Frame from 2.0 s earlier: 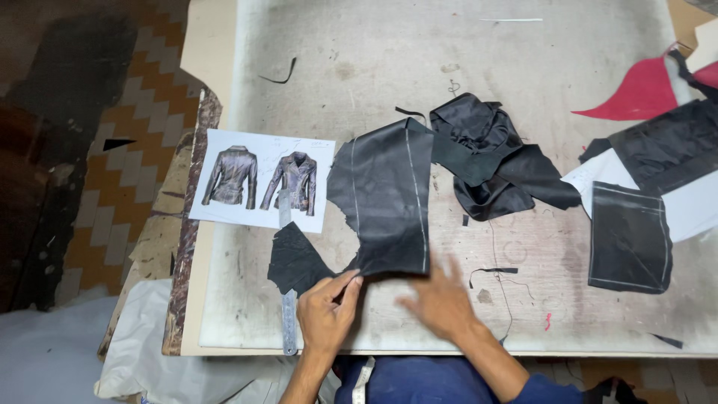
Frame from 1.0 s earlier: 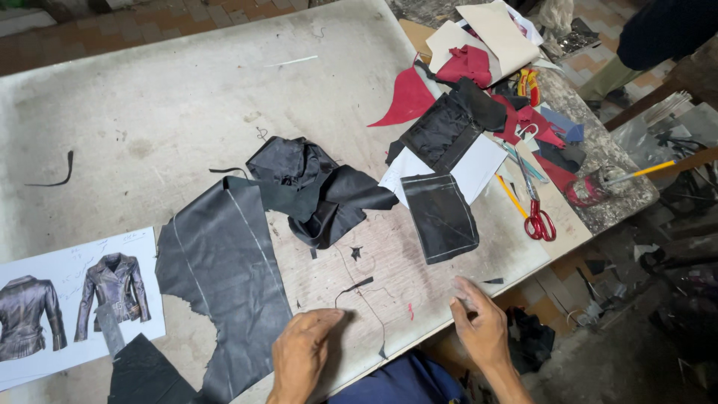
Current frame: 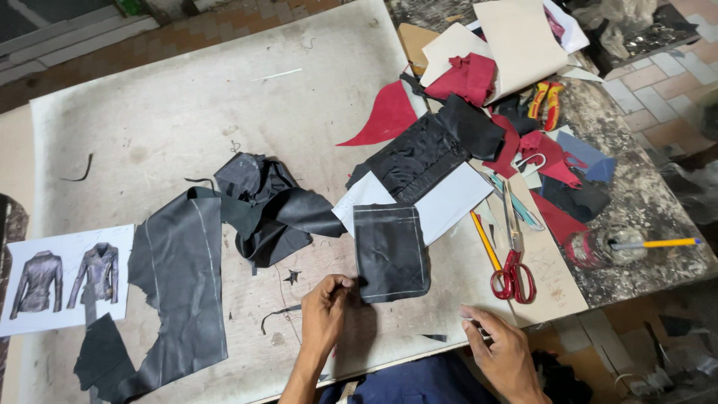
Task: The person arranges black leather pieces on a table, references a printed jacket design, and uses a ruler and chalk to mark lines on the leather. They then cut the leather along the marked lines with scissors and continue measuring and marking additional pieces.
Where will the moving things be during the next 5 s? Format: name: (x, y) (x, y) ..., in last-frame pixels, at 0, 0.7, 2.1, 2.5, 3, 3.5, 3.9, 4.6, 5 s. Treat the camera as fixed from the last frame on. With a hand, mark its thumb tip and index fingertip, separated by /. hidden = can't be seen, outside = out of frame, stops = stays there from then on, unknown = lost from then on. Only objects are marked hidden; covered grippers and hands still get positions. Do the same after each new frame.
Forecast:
chalk-outlined black leather pocket piece: (390, 252) (387, 250) hidden hidden hidden (559, 376) outside outside outside
black rectangular pocket piece with satin lining: (417, 159) (417, 159) (398, 165) (497, 286) outside outside outside outside outside
left hand: (344, 287)/(347, 284) (369, 248)/(339, 230) unknown
right hand: (467, 324)/(466, 307) (463, 317)/(462, 302) (410, 167)/(421, 182) (518, 326)/(525, 324) outside outside outside outside outside

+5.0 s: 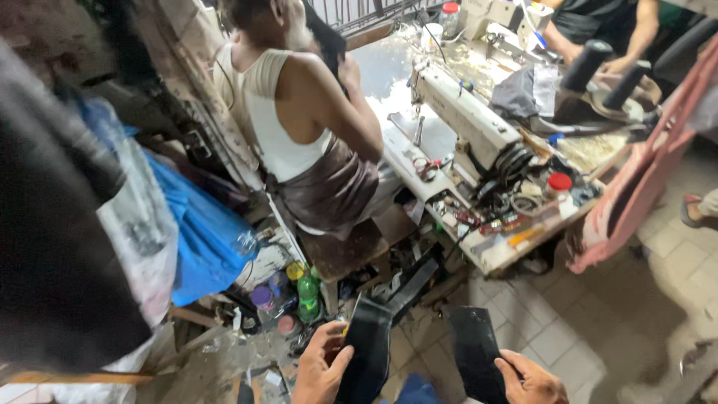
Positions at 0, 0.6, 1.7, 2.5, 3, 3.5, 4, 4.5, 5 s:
chalk-outlined black leather pocket piece: (366, 348) (349, 300) outside hidden hidden hidden hidden hidden hidden
black rectangular pocket piece with satin lining: (476, 351) (408, 256) outside hidden hidden hidden hidden hidden hidden
left hand: (349, 351)/(344, 328) (339, 312)/(328, 300) outside unknown
right hand: (500, 360)/(506, 351) (419, 250)/(417, 242) outside unknown

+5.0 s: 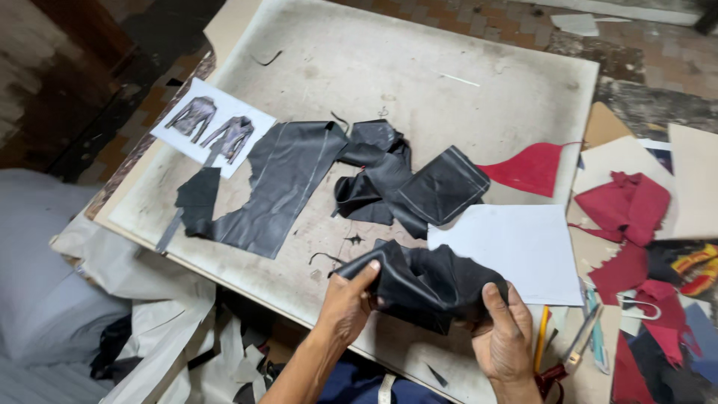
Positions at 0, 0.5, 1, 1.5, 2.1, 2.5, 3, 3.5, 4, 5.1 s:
black rectangular pocket piece with satin lining: (421, 320) (421, 320) (421, 320) (421, 320) (421, 320) (421, 320) (421, 320) (421, 320) (421, 320) (504, 282)
ragged black leather scrap: (424, 278) (298, 240) (290, 266) (283, 269) (288, 249) (319, 250) (330, 259) (317, 247) (312, 260) (312, 260)
white sheet with black garment print on one side: (510, 249) (510, 249) (510, 249) (510, 249) (510, 249) (510, 249) (510, 249) (510, 249) (506, 257) outside
left hand: (373, 263)/(385, 257) (246, 246)/(245, 230) (239, 262)/(239, 267) (220, 263)/(217, 266) (224, 228)/(218, 211) (286, 280)/(289, 245) (304, 328)/(319, 295) (352, 323)/(339, 262) (345, 352)/(326, 292) (462, 336)/(461, 290)
right hand: (488, 281)/(481, 263) (359, 280)/(359, 285) (310, 310)/(322, 280) (314, 305)/(328, 273) (342, 268)/(349, 273) (343, 279)/(358, 269) (338, 295)/(347, 287) (380, 342)/(394, 331) (577, 273)/(601, 262) outside

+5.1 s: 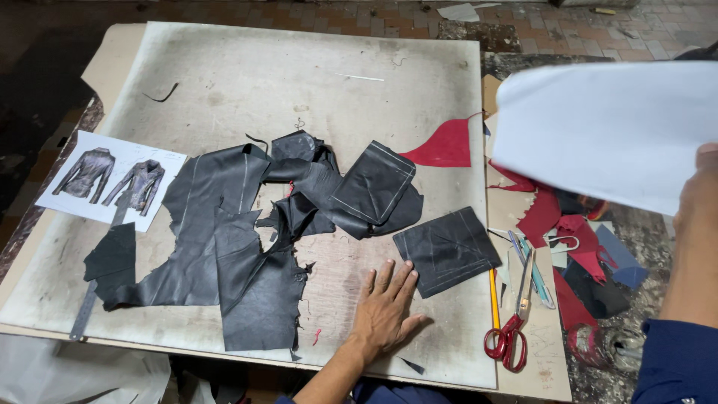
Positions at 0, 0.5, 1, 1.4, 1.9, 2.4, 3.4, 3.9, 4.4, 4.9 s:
black rectangular pocket piece with satin lining: (447, 251) (458, 258) (450, 250) (440, 270) stops
ragged black leather scrap: (260, 286) (260, 286) (260, 286) (269, 285) (274, 292) stops
white sheet with black garment print on one side: (606, 135) (585, 162) hidden hidden hidden (489, 177) stops
printed jacket design sheet: (112, 180) (112, 180) (112, 180) (112, 180) (112, 180) (112, 180) (112, 180) (60, 84) (201, 318) (235, 297)
steel ruler: (100, 267) (100, 267) (100, 267) (100, 267) (109, 259) (112, 265) (81, 258) stops
crumpled black leather and lining bundle: (305, 182) (305, 182) (305, 182) (297, 179) (282, 169) (294, 173) stops
small white chalk piece: hidden hidden hidden hidden hidden (323, 320) hidden hidden (310, 331) (303, 340)
left hand: (425, 314)/(412, 271) (429, 259)/(418, 216) (447, 296)/(452, 264) (263, 264)/(257, 250) (103, 299)/(77, 292) (110, 319)/(84, 308) (94, 170)/(22, 149) (23, 115)/(3, 83) (238, 285)/(250, 256) (268, 272)/(275, 254)
right hand: (686, 145)/(684, 140) (570, 194)/(579, 183) (448, 173)/(452, 155) (324, 216)/(296, 185) (302, 198)/(291, 157) (318, 318)/(319, 305) (395, 392)/(402, 379) (359, 346)/(363, 333) (310, 337)/(308, 327) (280, 353)/(281, 340)

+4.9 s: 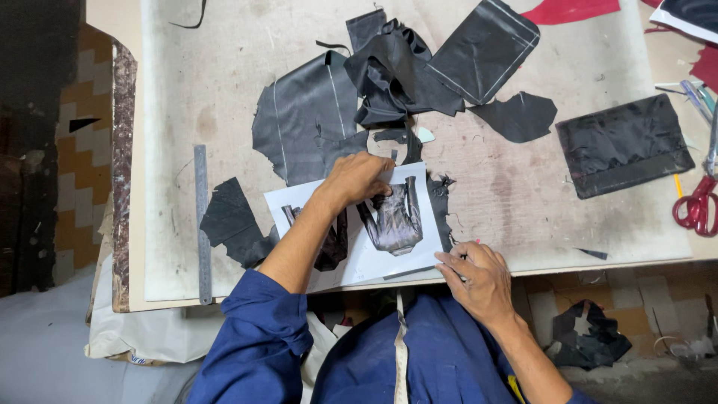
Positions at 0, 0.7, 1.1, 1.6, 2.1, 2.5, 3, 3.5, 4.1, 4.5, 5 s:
printed jacket design sheet: (355, 228) (355, 226) (320, 148) (526, 230) (505, 245) (500, 243) (503, 241) (631, 227) (508, 243) (504, 243) (501, 242)
small white chalk piece: (457, 250) (450, 264) (531, 259) hidden hidden hidden hidden hidden hidden hidden hidden
left hand: (389, 194)/(389, 173) (385, 196)/(400, 170) (316, 119)/(313, 94) (438, 191)/(442, 165) (397, 272)/(382, 238) (403, 269)/(389, 231) (408, 269)/(394, 230) (361, 248)/(350, 220) (413, 275)/(400, 236) stops
right hand: (440, 268)/(438, 255) (437, 268)/(434, 258) (507, 255)/(525, 228) (539, 272)/(537, 275) (532, 282)/(531, 285) (526, 279)/(524, 285) (530, 279)/(528, 286) (638, 290)/(628, 288) (538, 279)/(539, 281) (533, 280)/(533, 284) (529, 281)/(529, 285)

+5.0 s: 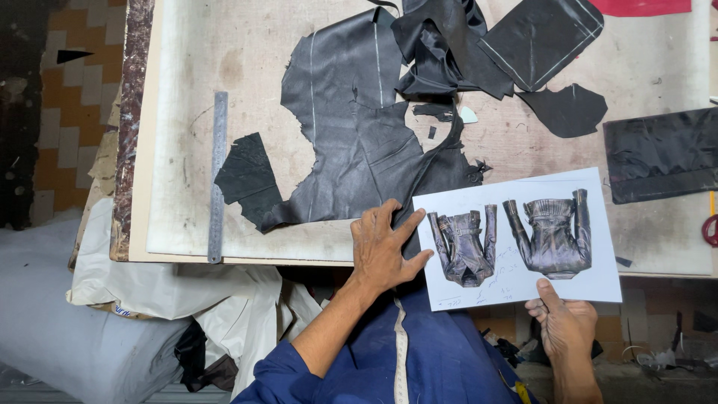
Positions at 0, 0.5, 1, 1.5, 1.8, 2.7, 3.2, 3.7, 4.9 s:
ragged black leather scrap: (417, 174) (417, 174) (417, 174) (401, 167) stops
printed jacket design sheet: (516, 238) (507, 236) (504, 240) (502, 239) (498, 238) (495, 230) (491, 233) (484, 230) (484, 226)
left hand: (428, 257)/(422, 215) (422, 255)/(415, 210) (408, 247)/(411, 209) (389, 154)/(374, 150) (385, 151)/(370, 151) (418, 255)/(405, 206) (414, 255)/(399, 205) (405, 245)/(397, 210) (481, 241)/(443, 216)
right hand: (542, 280)/(541, 283) (535, 279)/(534, 282) (431, 232)/(422, 214) (422, 236)/(416, 209) (418, 233)/(412, 207) (417, 228)/(408, 203) (413, 231)/(404, 203) (414, 227)/(407, 197) (436, 213)/(427, 204)

